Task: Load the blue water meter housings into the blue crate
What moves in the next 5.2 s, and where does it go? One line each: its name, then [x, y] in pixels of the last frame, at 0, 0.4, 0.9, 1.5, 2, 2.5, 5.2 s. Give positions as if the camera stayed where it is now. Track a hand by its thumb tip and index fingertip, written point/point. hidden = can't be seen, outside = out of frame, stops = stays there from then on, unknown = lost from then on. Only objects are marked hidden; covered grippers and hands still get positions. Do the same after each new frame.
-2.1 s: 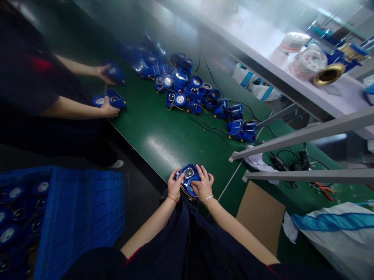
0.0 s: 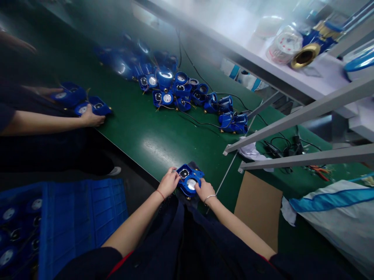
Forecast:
blue water meter housing: [189, 180] [193, 182] [190, 178] [193, 181] [193, 181] [212, 195] hidden
left hand: [179, 176]/[179, 180] [186, 174]/[187, 176] [184, 165]/[183, 167] [185, 165]/[184, 166] [190, 182]/[189, 179] [215, 213]/[203, 192] unknown
right hand: [197, 184]/[198, 182] [193, 191]/[195, 191] [192, 180]/[197, 182] [194, 190]/[202, 185] [196, 184]/[195, 182] [218, 200]/[205, 197] unknown

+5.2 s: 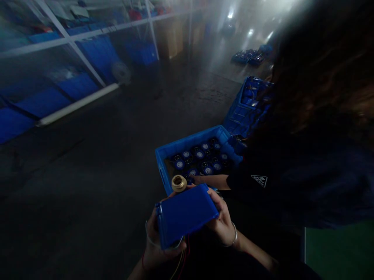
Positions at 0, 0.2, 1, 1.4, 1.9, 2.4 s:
blue water meter housing: [186, 213] [193, 208] [181, 205] [177, 200] [180, 190] [180, 186]
right hand: [202, 217]/[196, 190] [208, 212]/[200, 190] [185, 210]/[185, 200] [179, 205]/[182, 199] [182, 194]/[184, 189] [184, 187]/[187, 184]

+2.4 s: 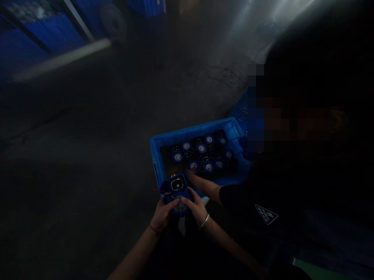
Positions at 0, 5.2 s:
left hand: [179, 198]/[176, 193] outside

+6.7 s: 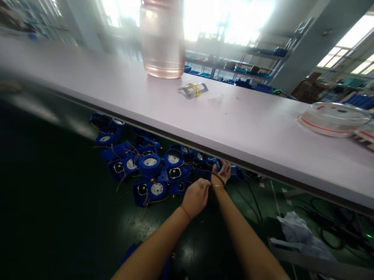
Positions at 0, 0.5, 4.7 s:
black power cable: [215, 176] [200, 146] [191, 180]
left hand: [206, 190]/[210, 189] [194, 188]/[193, 184] outside

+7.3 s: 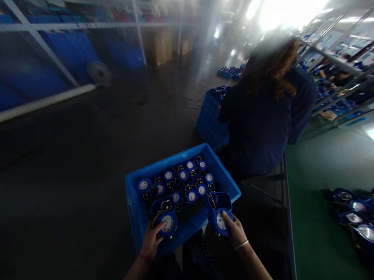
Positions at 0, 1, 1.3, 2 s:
blue water meter housing: hidden [179, 181] [179, 183] [190, 174]
blue water meter housing: [220, 213] [203, 167] [203, 161] [206, 157]
right hand: [222, 211]/[221, 213] [204, 167]/[203, 167] [202, 158]/[199, 157] [199, 171]/[202, 170]

